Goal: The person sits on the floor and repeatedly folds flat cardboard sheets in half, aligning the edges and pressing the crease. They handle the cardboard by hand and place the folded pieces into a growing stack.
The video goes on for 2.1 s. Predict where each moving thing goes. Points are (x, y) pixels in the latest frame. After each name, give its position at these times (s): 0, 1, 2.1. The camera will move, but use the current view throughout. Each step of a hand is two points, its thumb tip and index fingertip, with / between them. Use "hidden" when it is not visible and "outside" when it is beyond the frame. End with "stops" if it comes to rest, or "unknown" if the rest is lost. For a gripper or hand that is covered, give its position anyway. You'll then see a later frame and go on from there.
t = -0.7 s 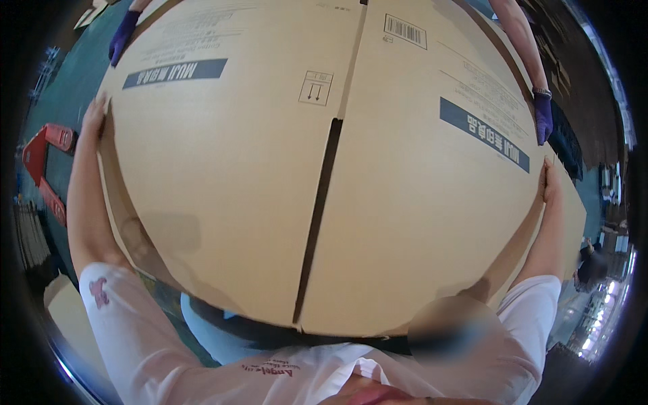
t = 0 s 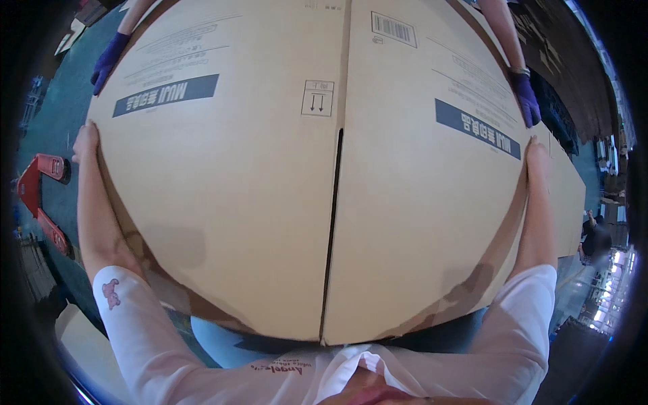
MUJI printed cardboard sheet: (332, 152) (343, 124) (426, 175)
flat brown cardboard sheet: (566, 192) (566, 192) (562, 222)
left hand: (84, 127)/(79, 135) (313, 299)/(323, 275) (280, 298)/(297, 274)
right hand: (529, 132)/(532, 142) (352, 259)/(371, 212) (563, 246)/(561, 243)

